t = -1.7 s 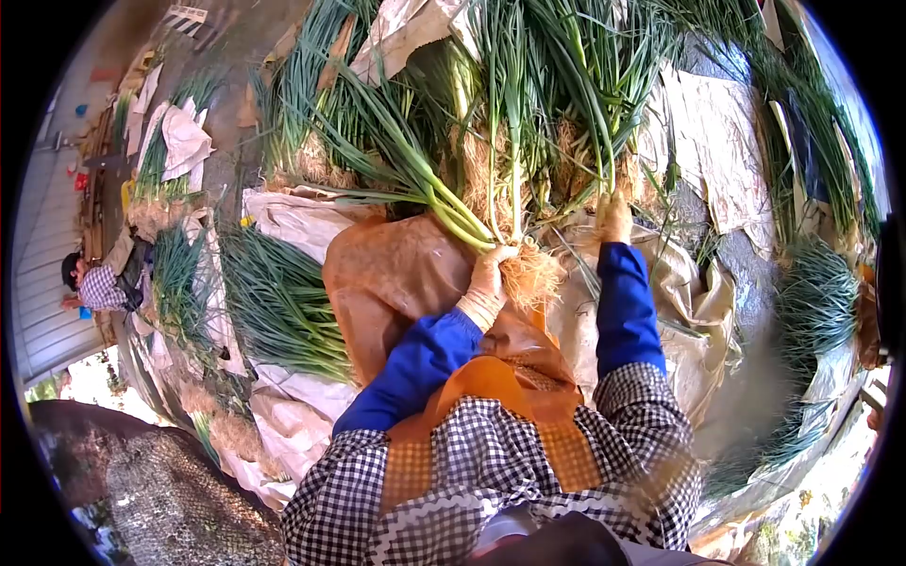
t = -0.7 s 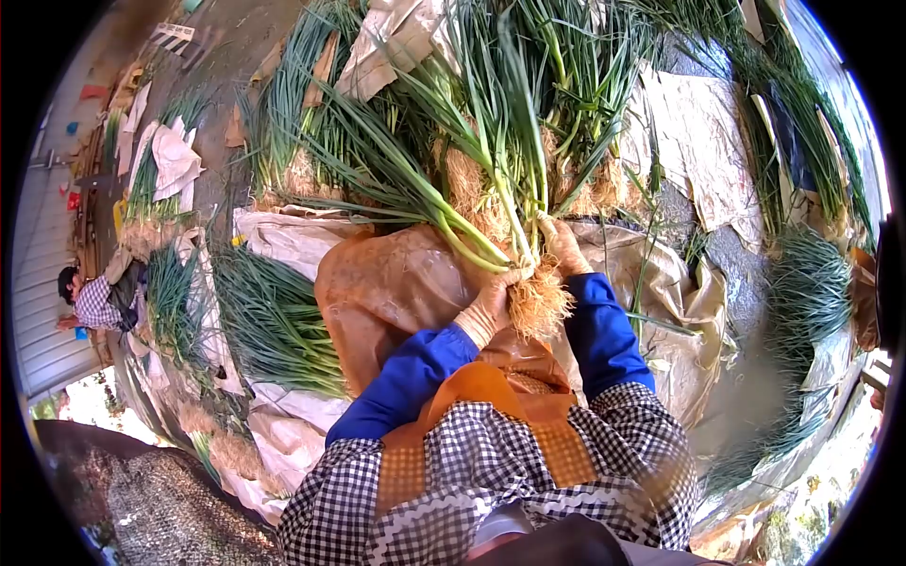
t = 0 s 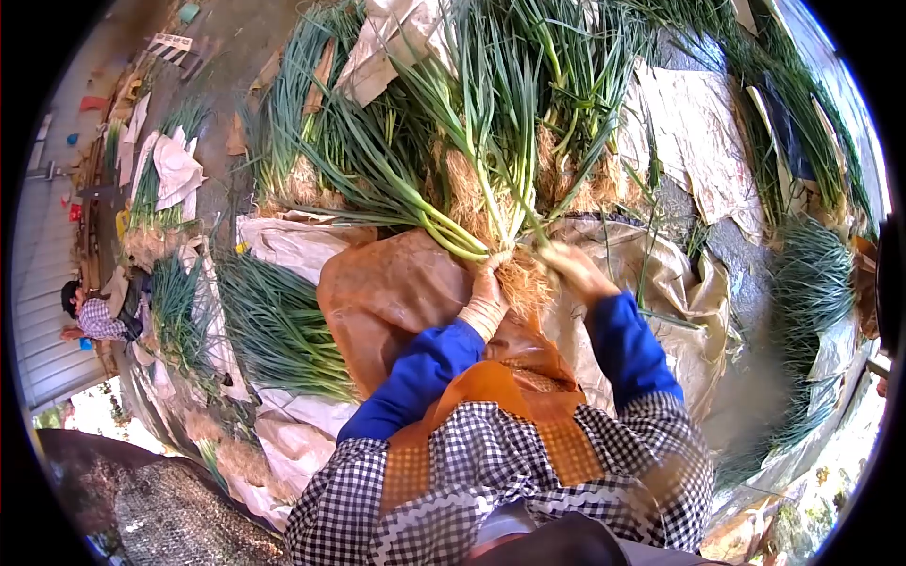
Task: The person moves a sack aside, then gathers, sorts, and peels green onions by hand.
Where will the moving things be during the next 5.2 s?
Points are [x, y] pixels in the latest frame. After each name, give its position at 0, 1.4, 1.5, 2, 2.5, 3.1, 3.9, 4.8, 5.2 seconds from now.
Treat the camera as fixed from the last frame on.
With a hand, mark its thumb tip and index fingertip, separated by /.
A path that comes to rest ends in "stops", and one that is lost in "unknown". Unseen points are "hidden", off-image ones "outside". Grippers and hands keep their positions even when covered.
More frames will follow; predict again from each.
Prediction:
bunch of green onions: [478, 198] [487, 204] [482, 199] [480, 201] [484, 194] [486, 198] [488, 195] [474, 194] [457, 205]
left hand: [503, 254]/[511, 245] [506, 258]/[522, 254] [499, 256]/[515, 251] [507, 263]/[519, 254] [501, 256]/[507, 246] [511, 258]/[514, 249] [515, 269]/[521, 257] [501, 262]/[514, 252] [513, 272]/[518, 261]
right hand: [553, 252]/[550, 264] [544, 238]/[550, 230] [520, 227]/[528, 221] [532, 254]/[529, 241] [529, 226]/[541, 219] [534, 264]/[535, 255] [573, 256]/[566, 248] [545, 224]/[541, 227] [483, 169]/[483, 159]

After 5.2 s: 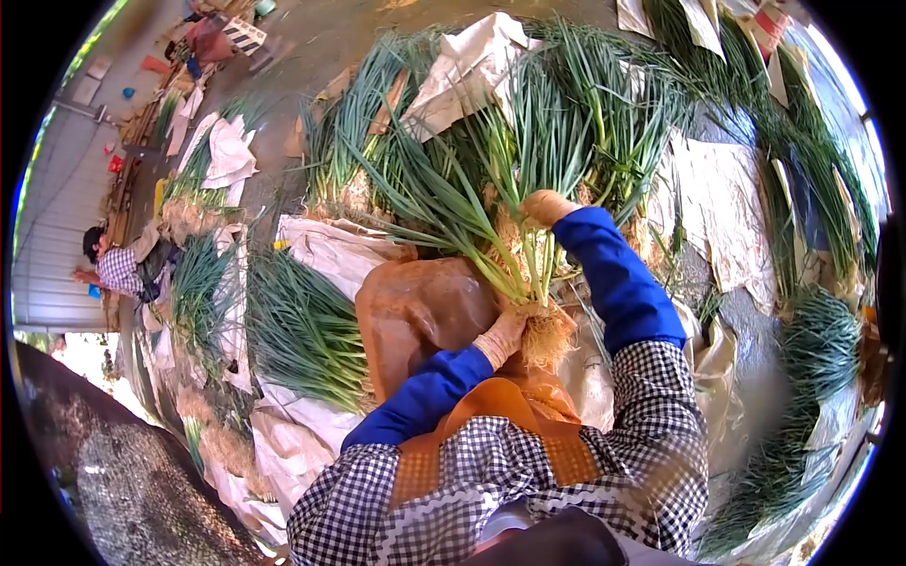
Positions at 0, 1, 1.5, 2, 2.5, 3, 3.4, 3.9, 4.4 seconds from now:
bunch of green onions: [503, 241] [351, 249] [156, 334] [338, 364] [311, 332] [317, 337] stops
bunch of green onions: hidden hidden hidden hidden [506, 163] [564, 186] [558, 193] [543, 188] [527, 211]
left hand: [542, 307]/[548, 299] [301, 290]/[345, 270] [142, 329]/[153, 294] [369, 367]/[375, 363] [347, 349]/[332, 344] [492, 246]/[496, 234] [532, 262]/[536, 254] [556, 271]/[539, 252] [540, 277]/[539, 264]
right hand: [527, 214]/[528, 205] [582, 205]/[572, 209] [570, 216]/[560, 222] [573, 242]/[593, 223] [510, 186]/[539, 167] [587, 232]/[585, 231] [645, 266]/[642, 272] [550, 214]/[561, 216] [620, 298]/[622, 294]

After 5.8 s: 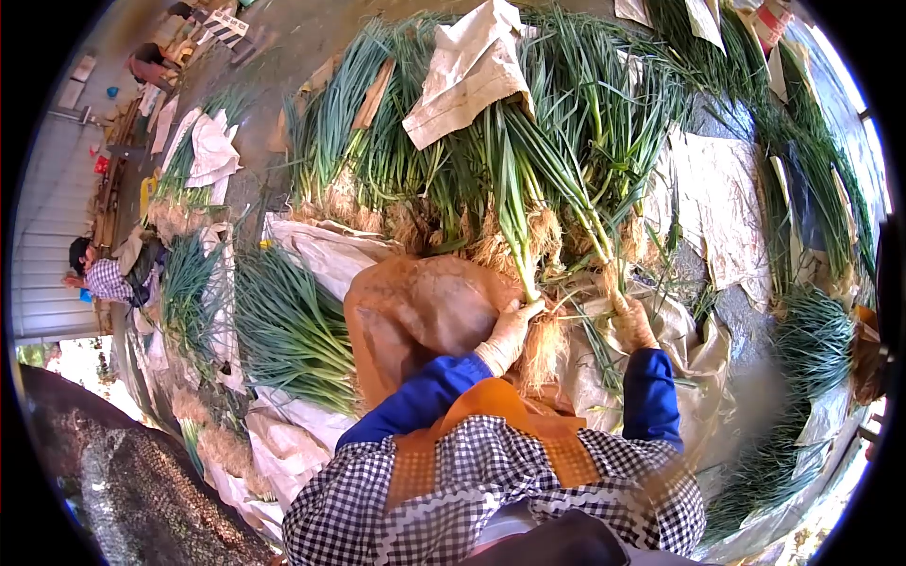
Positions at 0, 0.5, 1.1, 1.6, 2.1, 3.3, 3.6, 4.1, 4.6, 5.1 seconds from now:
left hand: [541, 304]/[542, 301] [540, 305]/[527, 292] [525, 298]/[528, 290] [523, 294]/[523, 287] [540, 313]/[540, 309] [539, 305]/[538, 300] [536, 306]/[532, 302] [541, 311]/[547, 309] [536, 309]/[536, 305] [532, 306]/[537, 304]
right hand: [614, 297]/[609, 299] [525, 238]/[546, 235] [599, 317]/[606, 314] [530, 249]/[531, 248] [541, 251]/[532, 256] [562, 241]/[572, 243] [540, 237]/[552, 237] [572, 311]/[575, 318] [532, 256]/[547, 249] [571, 269]/[560, 268]

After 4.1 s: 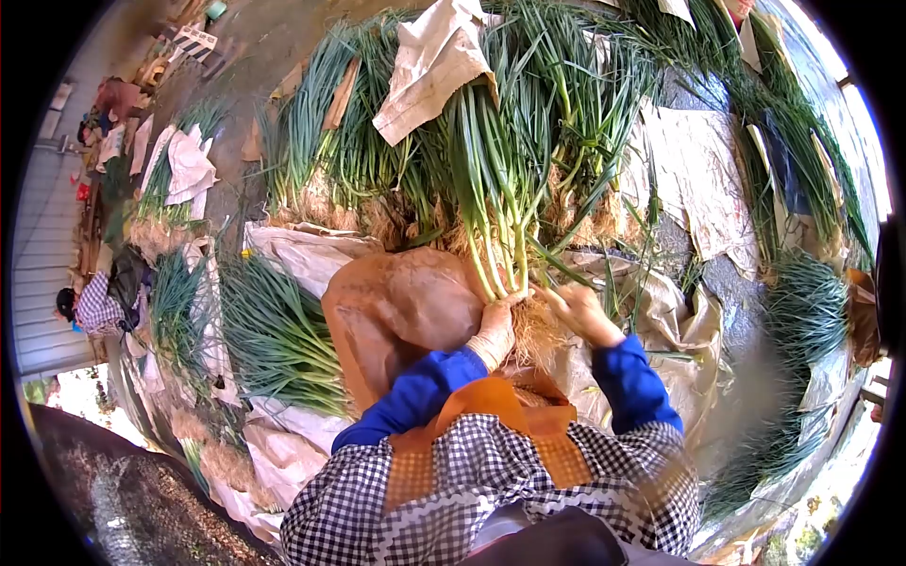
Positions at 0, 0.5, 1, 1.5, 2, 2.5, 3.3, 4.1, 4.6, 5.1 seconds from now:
bunch of green onions: [500, 229] [492, 223] [497, 224] [489, 227] [486, 224] [487, 221] [488, 221] [489, 220] [478, 216] [479, 219]
left hand: [522, 293]/[528, 291] [518, 292]/[517, 288] [513, 289]/[518, 287] [503, 286]/[513, 289] [496, 283]/[509, 285] [501, 281]/[502, 276] [508, 283]/[511, 275] [501, 284]/[507, 280] [489, 272]/[498, 269] [486, 272]/[498, 271]
right hand: [554, 290]/[557, 297] [508, 238]/[523, 231] [549, 248]/[538, 249] [516, 250]/[504, 242] [505, 244]/[496, 237] [552, 308]/[552, 304] [536, 264]/[539, 258] [555, 279]/[555, 271] [559, 302]/[566, 295] [535, 250]/[534, 251]

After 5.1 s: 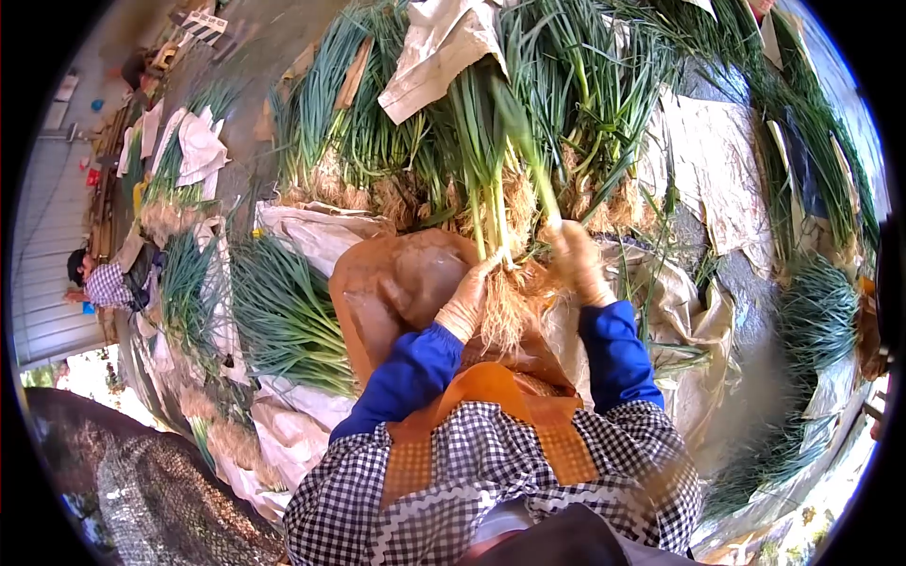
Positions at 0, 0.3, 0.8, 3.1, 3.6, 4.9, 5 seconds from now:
bunch of green onions: [491, 201] [493, 203] [457, 187] [500, 213] stops
left hand: [496, 255]/[509, 255] [507, 260]/[517, 255] [477, 245]/[492, 236] [535, 287]/[539, 283] [537, 295]/[541, 287] [528, 287]/[532, 283] [528, 288]/[531, 282]
right hand: [547, 235]/[547, 236] [527, 263]/[521, 248] [550, 241]/[556, 241] [543, 261]/[542, 245] [547, 219]/[537, 229] [581, 227]/[571, 243] [552, 212]/[542, 222]

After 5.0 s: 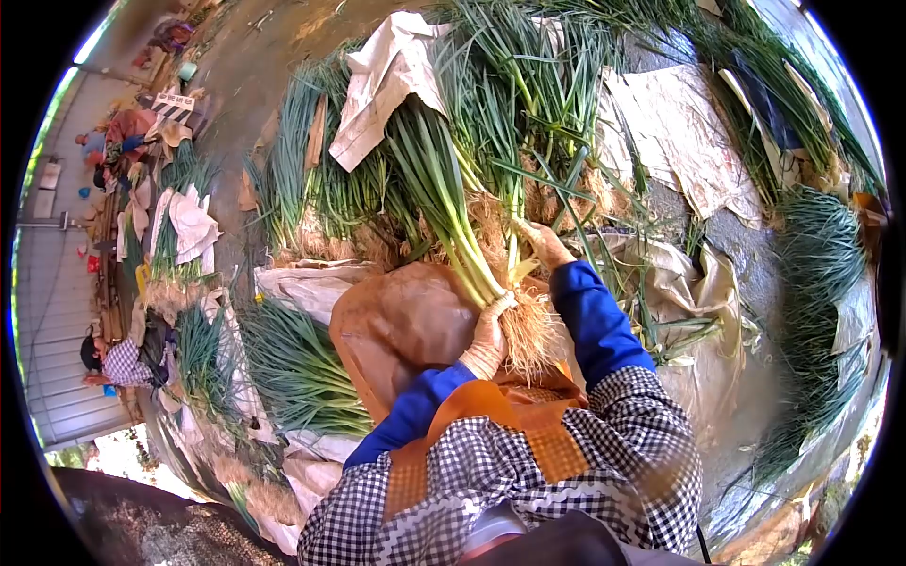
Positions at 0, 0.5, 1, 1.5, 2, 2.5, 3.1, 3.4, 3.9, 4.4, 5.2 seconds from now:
bunch of green onions: [467, 241] [469, 240] [471, 242] [471, 241] [465, 245] [455, 240] [428, 235] [289, 250] [283, 224] [433, 251] [420, 251]
left hand: [508, 298]/[511, 292] [510, 296]/[516, 290] [504, 295]/[518, 291] [503, 294]/[516, 290] [504, 294]/[511, 288] [488, 298]/[501, 290] [446, 297]/[468, 287] [263, 339]/[288, 314] [319, 267]/[322, 241] [512, 297]/[518, 289] [494, 294]/[498, 280]
right hand: [519, 221]/[513, 233] [528, 237]/[520, 245] [540, 226]/[521, 231] [582, 335]/[586, 327] [568, 309]/[568, 318] [557, 251]/[549, 255] [491, 155]/[501, 118] [582, 166]/[584, 163] [464, 190]/[478, 184] [498, 239]/[495, 235] [471, 213]/[466, 215]

